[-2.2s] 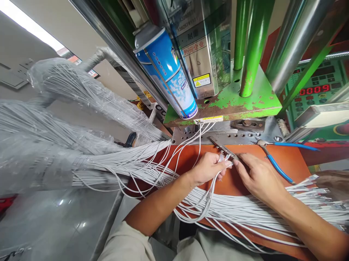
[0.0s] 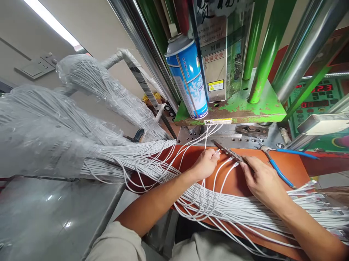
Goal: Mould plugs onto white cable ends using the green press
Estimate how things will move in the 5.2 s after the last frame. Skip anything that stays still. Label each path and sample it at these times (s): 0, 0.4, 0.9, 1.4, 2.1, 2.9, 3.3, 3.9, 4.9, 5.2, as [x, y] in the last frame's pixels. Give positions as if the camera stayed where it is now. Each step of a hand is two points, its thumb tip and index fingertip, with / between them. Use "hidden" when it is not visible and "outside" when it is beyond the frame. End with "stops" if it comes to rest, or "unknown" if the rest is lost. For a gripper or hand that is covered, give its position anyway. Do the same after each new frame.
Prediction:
steel jig bar with four pins: [228, 152] [227, 153] [227, 155] [227, 154] [224, 154] [234, 162] stops
steel jig bar with four pins: hidden hidden hidden hidden hidden hidden hidden [241, 138] [235, 150] [235, 150]
bunch of four white cables: [210, 187] [213, 185] [211, 187] [210, 186] [209, 179] [218, 175] stops
bunch of four white cables: [195, 141] [195, 141] [195, 141] [195, 141] [195, 141] [207, 136] [205, 139] [221, 181] [220, 192] [219, 185]
left hand: [219, 154]/[217, 161] [223, 157]/[222, 162] [225, 155]/[223, 163] [215, 154]/[215, 160] [215, 155]/[216, 162] [217, 135]/[211, 132] [221, 121]/[218, 126] [233, 173]/[238, 189] [239, 195]/[234, 211] [245, 189]/[237, 204]
right hand: [241, 165]/[239, 162] [241, 166]/[238, 163] [237, 169]/[235, 165] [239, 167]/[238, 164] [239, 171]/[236, 164] [225, 101]/[226, 98] unknown

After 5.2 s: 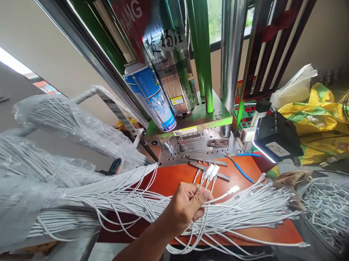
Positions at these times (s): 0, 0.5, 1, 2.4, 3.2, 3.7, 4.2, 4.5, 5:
bunch of four white cables: [200, 178] [200, 178] [204, 202] [193, 167] [192, 171] [189, 170] stops
bunch of four white cables: [201, 197] [152, 177] [146, 177] hidden hidden hidden hidden hidden hidden
left hand: [213, 192]/[214, 208] [147, 164]/[137, 155] [201, 177]/[202, 181] [189, 144]/[192, 138] [190, 147]/[190, 136] [153, 234]/[154, 213] [153, 227]/[155, 209] [149, 231]/[154, 209] [185, 242]/[184, 242]
right hand: [295, 197]/[288, 180] [225, 182]/[219, 174] [220, 179]/[215, 178] [196, 136]/[194, 134] [198, 145]/[196, 136] unknown

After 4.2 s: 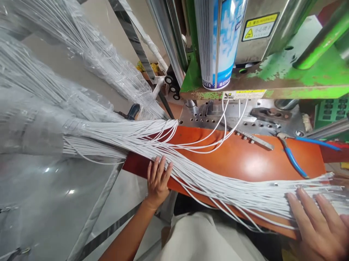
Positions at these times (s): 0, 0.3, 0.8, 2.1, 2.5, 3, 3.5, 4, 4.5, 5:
bunch of four white cables: hidden hidden hidden [258, 240] [231, 200] [244, 174] [231, 170] [231, 180] stops
left hand: [167, 176]/[172, 164] [164, 178]/[171, 164] [197, 199]/[196, 199] outside/[261, 251] [264, 195]/[254, 201] [280, 158]/[269, 168] [253, 148]/[251, 149] [270, 153]/[256, 158] [268, 157]/[256, 163] [267, 159]/[256, 165]
right hand: [287, 227]/[296, 200] [294, 227]/[298, 200] [211, 220]/[206, 202] unknown

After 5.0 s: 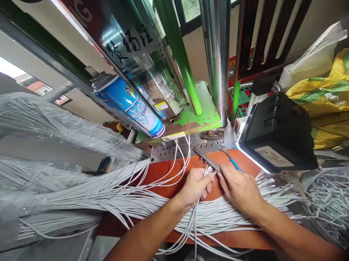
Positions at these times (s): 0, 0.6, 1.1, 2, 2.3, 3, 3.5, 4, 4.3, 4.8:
steel jig bar with four pins: [208, 161] [210, 159] [208, 162] [208, 161] [206, 161] [205, 164] [205, 164] [203, 168] [202, 167] [201, 170]
bunch of four white cables: [180, 166] [180, 166] [180, 166] [180, 166] [180, 166] [180, 166] [180, 166] [180, 166] [181, 160] [184, 156]
bunch of four white cables: [195, 205] [191, 205] [192, 204] [193, 200] [192, 198] [191, 202] [197, 204] [194, 206] stops
left hand: [215, 174]/[212, 181] [203, 162]/[204, 170] [210, 164]/[208, 174] [198, 160]/[196, 168] [198, 161]/[196, 169] [198, 159]/[195, 169] [202, 172]/[198, 175] [196, 173]/[194, 177] [182, 143]/[181, 142] [182, 134]/[187, 139]
right hand: [221, 174]/[221, 175] [220, 171]/[220, 172] [218, 174]/[218, 175] [219, 172]/[218, 169] [218, 173]/[216, 171] [217, 177]/[214, 175] [217, 175]/[214, 171] [212, 178]/[211, 172] [213, 178]/[211, 171] unknown

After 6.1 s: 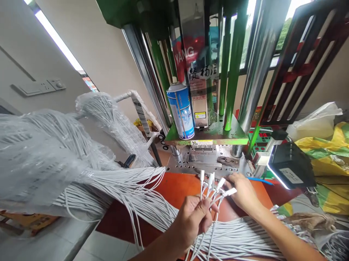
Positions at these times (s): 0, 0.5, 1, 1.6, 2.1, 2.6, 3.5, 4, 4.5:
bunch of four white cables: [206, 243] [206, 243] [206, 243] [212, 213] [197, 182] [203, 180] stops
white plastic runner scrap: hidden [249, 197] outside hidden hidden hidden hidden hidden hidden
left hand: [210, 197]/[216, 211] [213, 209]/[212, 225] unknown
right hand: [224, 178]/[229, 185] [254, 188]/[252, 196] [345, 233]/[340, 232] [229, 188]/[226, 189] unknown

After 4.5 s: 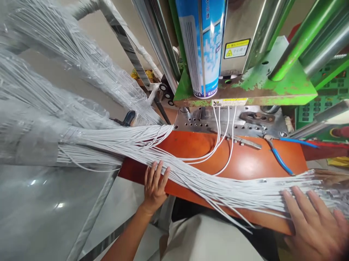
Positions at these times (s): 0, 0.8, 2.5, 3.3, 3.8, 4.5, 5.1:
steel jig bar with four pins: [243, 141] [243, 141] [243, 141] [233, 140] [231, 145] [230, 145] [228, 143]
bunch of four white cables: hidden hidden [228, 224] [218, 169] [213, 173] [209, 169] [209, 170]
left hand: [165, 181]/[169, 169] [240, 182]/[255, 170] [242, 200]/[239, 219] [236, 149]/[228, 156] [232, 151]/[225, 161] [232, 147]/[224, 155] [229, 148]/[224, 157]
right hand: [284, 222]/[290, 197] [205, 204]/[212, 177] [265, 215]/[280, 231] [248, 152]/[245, 150] [237, 156]/[239, 161] [238, 157]/[233, 156] [237, 158]/[234, 155]

